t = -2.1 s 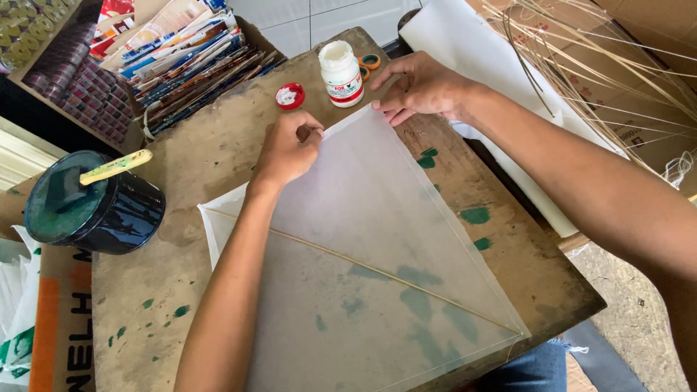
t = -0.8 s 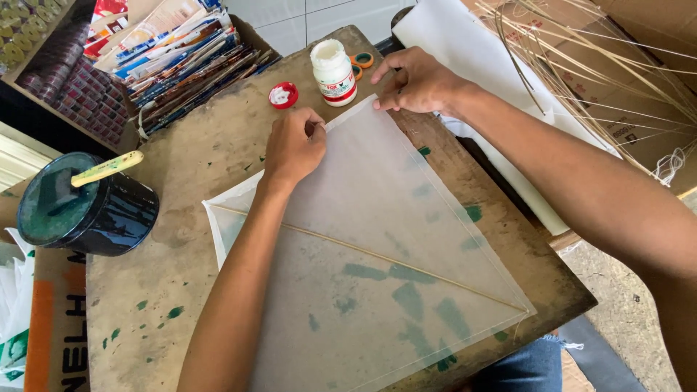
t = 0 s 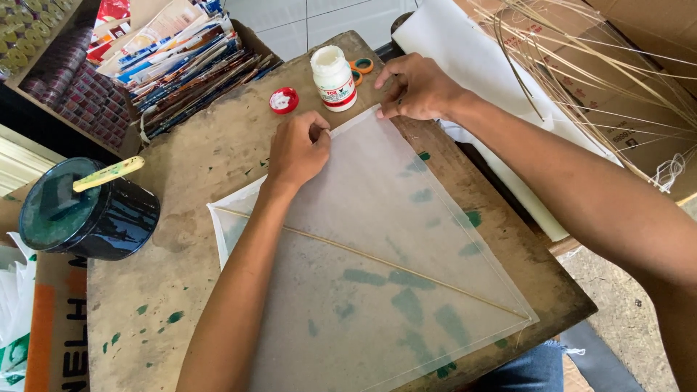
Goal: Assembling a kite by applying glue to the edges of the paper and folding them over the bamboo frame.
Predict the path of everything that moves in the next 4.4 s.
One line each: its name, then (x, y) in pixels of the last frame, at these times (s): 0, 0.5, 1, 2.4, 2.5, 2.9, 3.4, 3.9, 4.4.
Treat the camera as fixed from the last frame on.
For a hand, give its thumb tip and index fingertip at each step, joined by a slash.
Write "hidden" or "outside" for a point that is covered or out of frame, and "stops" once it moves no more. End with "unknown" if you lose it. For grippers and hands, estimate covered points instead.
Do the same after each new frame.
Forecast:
left hand: (322, 133)/(328, 135) (306, 121)/(319, 119) (299, 94)/(290, 82) (339, 87)/(320, 45) (334, 92)/(321, 47) (350, 90)/(323, 48) (353, 92)/(324, 51) (352, 93)/(325, 54) (350, 96)/(325, 57)
right hand: (376, 119)/(375, 93) (378, 121)/(377, 91) (391, 82)/(375, 66) (344, 97)/(343, 89) (344, 96)/(346, 93) (346, 98)/(347, 96) (346, 98)/(346, 97) (348, 101)/(347, 95) (349, 103)/(345, 93)

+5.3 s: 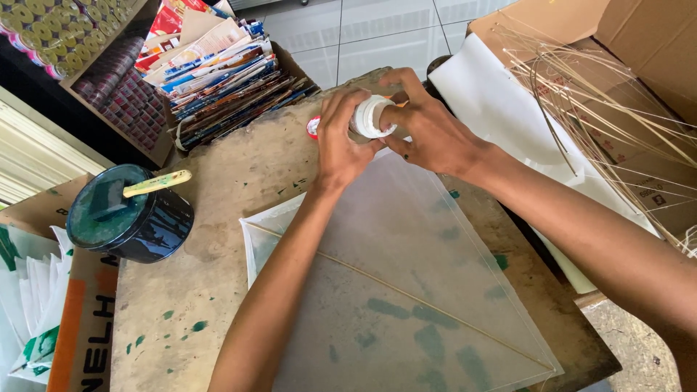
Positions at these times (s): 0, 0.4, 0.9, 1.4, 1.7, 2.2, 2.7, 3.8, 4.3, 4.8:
left hand: (388, 132)/(371, 96) (390, 130)/(372, 98) (389, 131)/(371, 97) (390, 132)/(372, 100) (391, 135)/(367, 98) (385, 126)/(354, 105) (396, 159)/(406, 151) (393, 170)/(408, 153) stops
right hand: (389, 140)/(387, 133) (388, 140)/(388, 134) (389, 139)/(387, 131) (393, 141)/(387, 127) (388, 140)/(382, 110) (418, 132)/(405, 114) (431, 142)/(426, 127) (422, 159)/(414, 141) (422, 161)/(413, 147) (436, 159)/(415, 152)

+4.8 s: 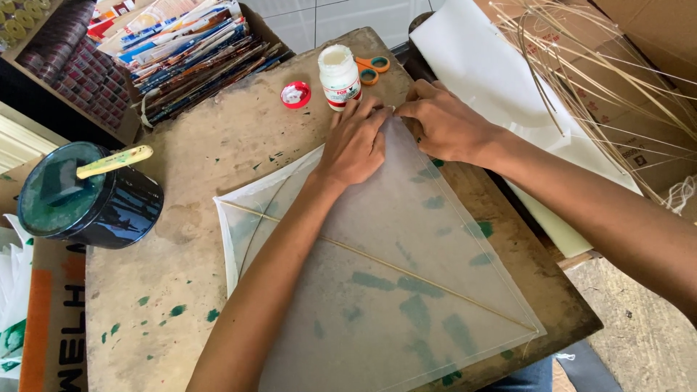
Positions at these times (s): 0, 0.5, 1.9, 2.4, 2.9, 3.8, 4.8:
left hand: (372, 135)/(390, 117) (376, 133)/(391, 115) (377, 124)/(388, 104) (377, 121)/(389, 108) (371, 116)/(387, 103) (375, 127)/(389, 118) (376, 128)/(387, 122)
right hand: (419, 125)/(397, 117) (426, 138)/(401, 125) (443, 132)/(419, 117) (419, 149)/(408, 128) (413, 152)/(405, 131) (431, 142)/(410, 131) (446, 158)/(417, 154)

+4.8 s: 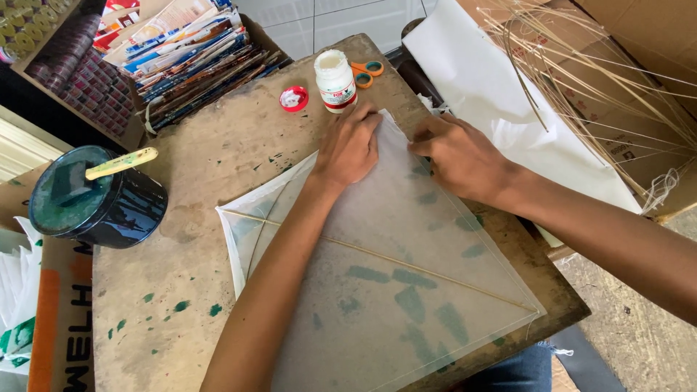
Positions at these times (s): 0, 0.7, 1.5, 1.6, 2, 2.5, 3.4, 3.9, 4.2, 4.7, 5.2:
left hand: (370, 129)/(381, 123) (341, 109)/(322, 89) (353, 99)/(332, 80) (356, 101)/(333, 78) (355, 102)/(334, 78) (356, 103)/(334, 78) (357, 103)/(335, 76) (358, 99)/(336, 72) (360, 94)/(325, 64) (389, 157)/(406, 149) (386, 161)/(408, 152)
right hand: (438, 155)/(410, 153) (403, 114)/(382, 80) (350, 104)/(350, 93) (348, 105)/(351, 97) (352, 105)/(350, 96) (350, 108)/(350, 95) (356, 112)/(350, 96) (360, 104)/(346, 72) (395, 92)/(370, 69) (448, 168)/(427, 153) (451, 161)/(423, 150)

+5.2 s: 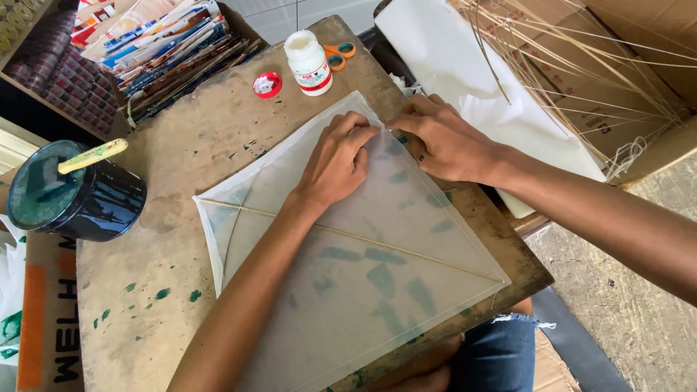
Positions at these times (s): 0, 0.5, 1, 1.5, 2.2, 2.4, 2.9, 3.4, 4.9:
left hand: (357, 145)/(379, 134) (354, 146)/(375, 129) (355, 148)/(377, 130) (357, 150)/(376, 130) (357, 147)/(377, 129) (363, 148)/(375, 132) (362, 164)/(386, 144) stops
right hand: (418, 141)/(391, 131) (409, 138)/(387, 132) (408, 139)/(385, 131) (412, 143)/(388, 139) (442, 170)/(399, 147) (440, 167)/(400, 149) (443, 165)/(400, 147) (442, 168)/(402, 151) (472, 210)/(432, 200)

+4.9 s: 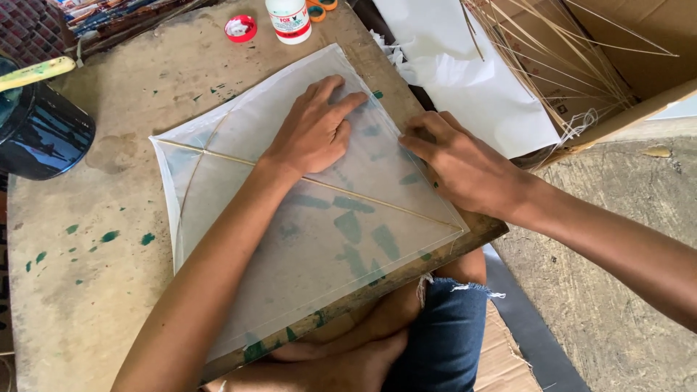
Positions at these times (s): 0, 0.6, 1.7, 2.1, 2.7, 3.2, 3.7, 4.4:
white glue jar with red label: (289, 16) (289, 16) (287, 7) (285, 2) stops
left hand: (337, 119)/(365, 99) (337, 119)/(364, 100) (305, 31)/outside (295, 23)/outside (292, 25)/outside (295, 27)/outside (308, 27)/outside (380, 144)/(388, 137)
right hand: (440, 163)/(404, 152) (450, 172)/(418, 173) (306, 16)/outside (288, 24)/outside (289, 28)/(297, 10) (290, 27)/(292, 6) (299, 24)/outside (417, 126)/(399, 116)

